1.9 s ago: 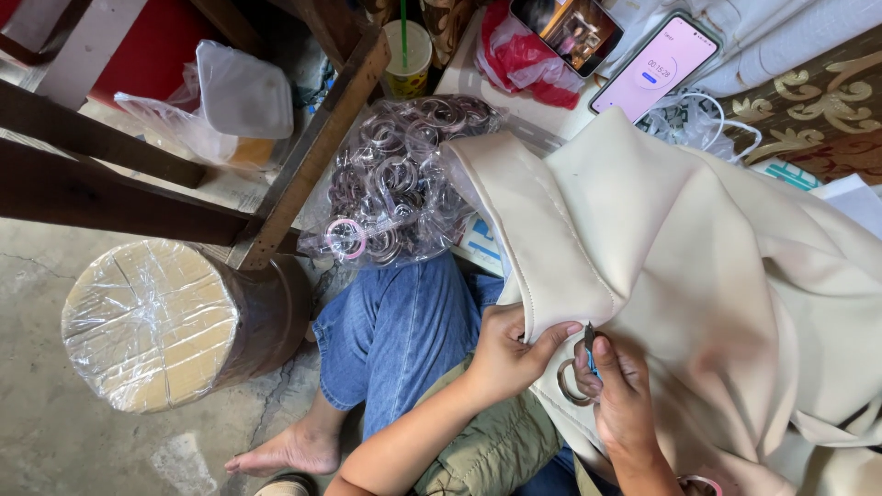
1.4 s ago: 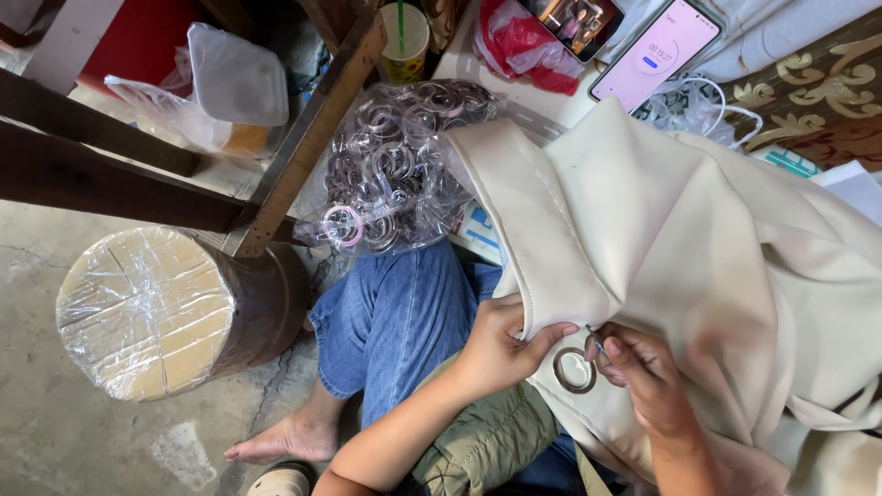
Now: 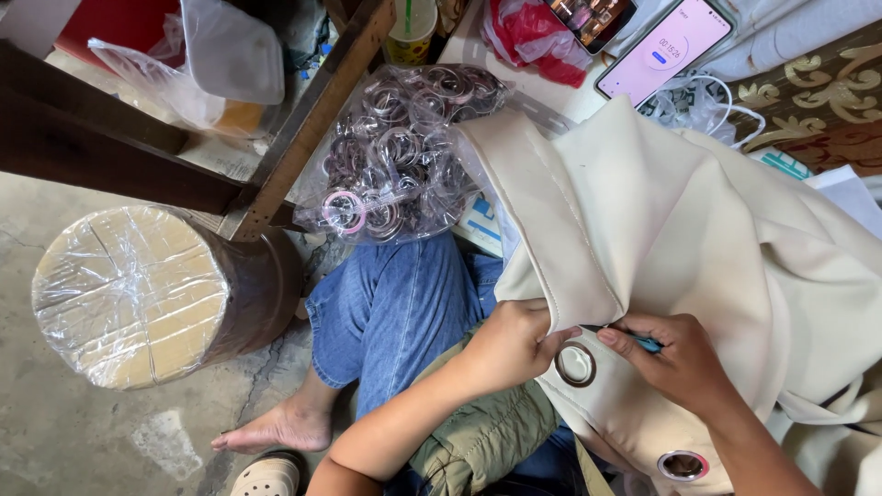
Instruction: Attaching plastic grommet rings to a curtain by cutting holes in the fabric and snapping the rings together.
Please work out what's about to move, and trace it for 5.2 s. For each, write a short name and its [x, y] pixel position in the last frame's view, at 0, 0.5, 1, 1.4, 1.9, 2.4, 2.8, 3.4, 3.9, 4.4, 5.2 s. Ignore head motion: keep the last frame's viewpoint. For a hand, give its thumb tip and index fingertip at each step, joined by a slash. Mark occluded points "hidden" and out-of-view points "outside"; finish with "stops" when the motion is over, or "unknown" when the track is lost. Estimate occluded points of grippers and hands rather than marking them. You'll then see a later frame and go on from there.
cream curtain: [686, 287] [690, 288] [695, 286] [698, 286] [696, 280] [710, 285] [713, 283] [711, 278] [714, 280] [708, 278] [704, 278]
blue-handled thread snips: [623, 336] [622, 333] [620, 325] [623, 324] [620, 320] [638, 324] [644, 328] [644, 332] [644, 340] [640, 347] [630, 354]
left hand: [565, 333]/[568, 328] [562, 333]/[545, 336] [565, 328]/[538, 334] [566, 330]/[541, 334] [570, 324]/[540, 329] [579, 312]/[575, 312] [584, 317]/[585, 313] [585, 318]/[592, 313] [581, 319]/[592, 313] stops
right hand: [605, 341]/[607, 337] [613, 333]/[638, 309] [623, 337]/[646, 315] [617, 328]/[646, 311] [615, 323]/[645, 311] [631, 330]/[655, 310] [635, 335]/[654, 316] [635, 343]/[652, 321] [630, 345]/[651, 331] [618, 354]/[646, 324] [610, 355]/[631, 339]

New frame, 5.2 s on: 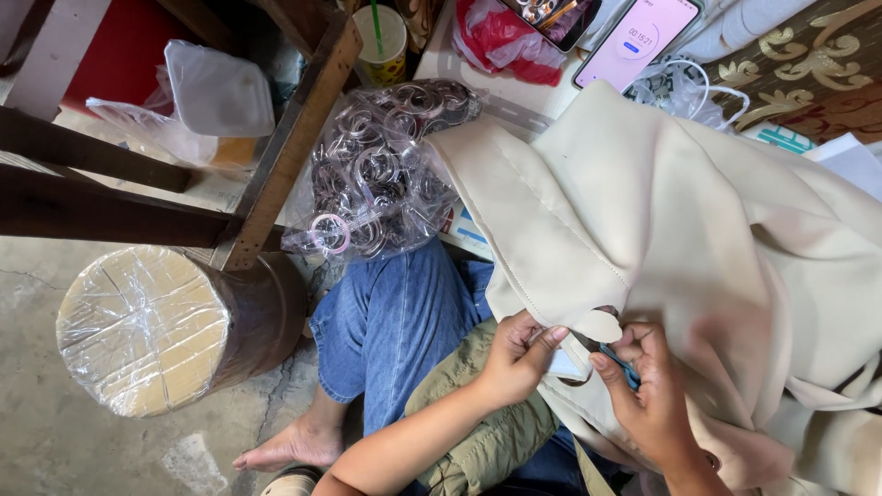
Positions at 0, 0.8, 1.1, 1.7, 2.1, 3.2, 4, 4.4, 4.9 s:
cream curtain: [679, 280] [679, 283] [676, 295] [668, 295] [667, 292] [668, 294] [669, 295] [661, 297] [654, 289]
blue-handled thread snips: [617, 361] [609, 369] [669, 379] [606, 332] [603, 326] [606, 313] [610, 321] [608, 300] [563, 283]
round cream fabric cutout: [597, 325] [521, 303] [559, 369] [555, 334] [557, 337] [557, 331] [560, 343] [538, 357] hidden
left hand: [562, 333]/[573, 325] [497, 300]/[466, 257] [512, 362]/[579, 344] [554, 337]/[571, 304] [561, 344]/[577, 314] [559, 340]/[571, 301] [561, 357]/[581, 314] [530, 351]/[536, 345] [321, 345]/[314, 333]
right hand: [597, 363]/[617, 345] [613, 376]/[594, 353] [690, 395]/[641, 367] [620, 329]/[610, 357] [616, 333]/[612, 343] [599, 318]/[614, 349] [597, 329]/[627, 347] [584, 345]/[573, 298] [531, 312]/[532, 286]

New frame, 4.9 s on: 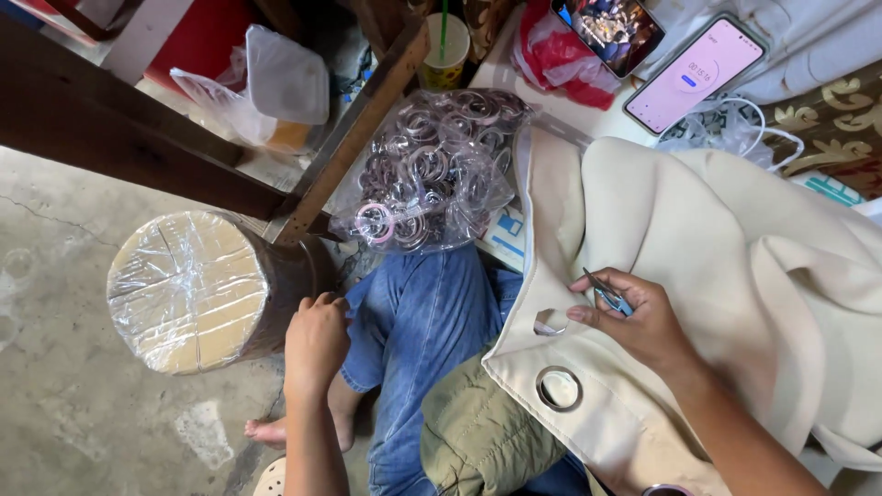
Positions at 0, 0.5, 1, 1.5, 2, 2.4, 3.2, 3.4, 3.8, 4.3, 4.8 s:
cream curtain: [703, 310] [710, 318] [740, 303] [738, 300] [722, 301] [718, 303] [713, 311] stops
blue-handled thread snips: [608, 293] [617, 319] [610, 370] [642, 363] [644, 365] [651, 344] [639, 330] [640, 332] [638, 328] [659, 329] [653, 327]
left hand: [358, 324]/[352, 312] [569, 309]/[567, 300] [606, 309]/[599, 285] [627, 318]/[617, 304] [605, 324]/[592, 316] [610, 330]/[602, 314] [593, 331]/[585, 318] [592, 335]/[584, 321] [590, 335]/[584, 322] [593, 336]/[582, 328] [604, 337]/[589, 320]
right hand: [572, 317]/[575, 292] [576, 322]/[587, 292] [634, 365]/[581, 369] [659, 354]/[627, 351] [651, 358]/[618, 362] [663, 355]/[638, 362] [662, 336]/[634, 356] [656, 336]/[633, 356] [650, 339]/[633, 344] [649, 343]/[645, 347] [642, 339]/[638, 340]

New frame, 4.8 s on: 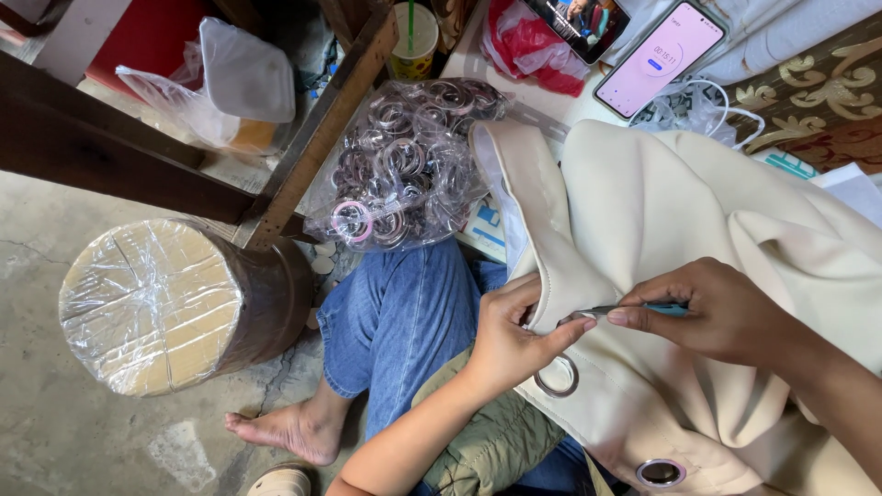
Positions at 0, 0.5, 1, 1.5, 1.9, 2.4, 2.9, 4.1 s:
cream curtain: [688, 291] [686, 289] [684, 290] [686, 288] [685, 287] [683, 289] [677, 284] [687, 269]
blue-handled thread snips: [633, 310] [631, 308] [627, 308] [621, 307] [620, 305] [634, 316] [631, 304] [654, 290]
left hand: [586, 324]/[571, 308] [580, 331]/[567, 308] [567, 323]/[566, 306] [564, 325]/[564, 302] [564, 326]/[570, 297] [548, 323]/[550, 301] [506, 293]/[506, 295] [387, 179]/[392, 159]
right hand: [623, 323]/[619, 324] [623, 323]/[622, 321] [618, 324]/[621, 325] [613, 320]/[615, 321] [614, 321]/[615, 319] [629, 335]/[633, 322] [626, 325]/[610, 309] [626, 294]/[626, 286]

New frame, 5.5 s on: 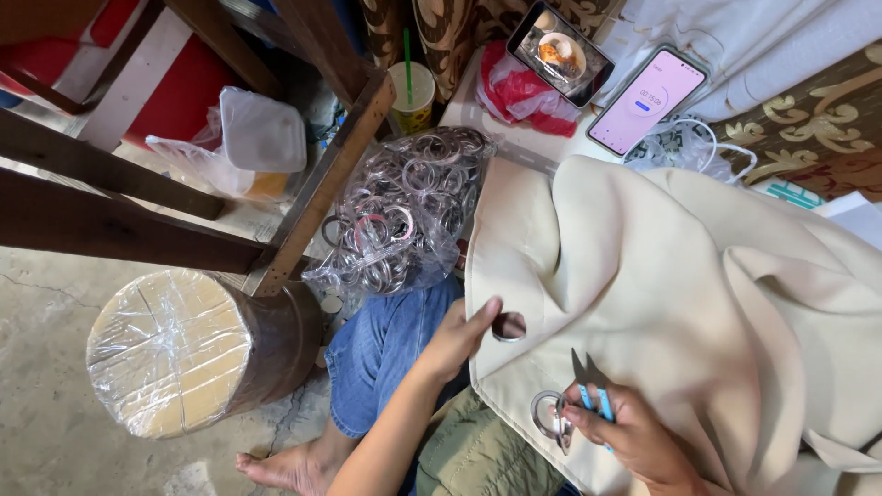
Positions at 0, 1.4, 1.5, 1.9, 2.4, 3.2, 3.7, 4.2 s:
blue-handled thread snips: [593, 391] [637, 343] [647, 329] [617, 311] [593, 320] [559, 314] [568, 313] [570, 326]
silver grommet ring: [555, 417] [564, 351] [562, 353] [547, 331] [538, 317] [518, 301] [515, 306] [510, 331]
left hand: [495, 303]/[512, 311] [552, 354]/[568, 339] [549, 358]/[562, 340] [532, 332]/[529, 317] [533, 312]/[521, 299] [521, 307]/[514, 303] [505, 291]/[504, 296] [484, 283]/[498, 286]
right hand: [573, 413]/[563, 410] [585, 352]/[602, 353] [583, 350]/[611, 332] [562, 331]/[582, 322] [544, 329]/[570, 317] [518, 306]/[543, 311] [527, 319]/[549, 315] [532, 331]/[547, 333]

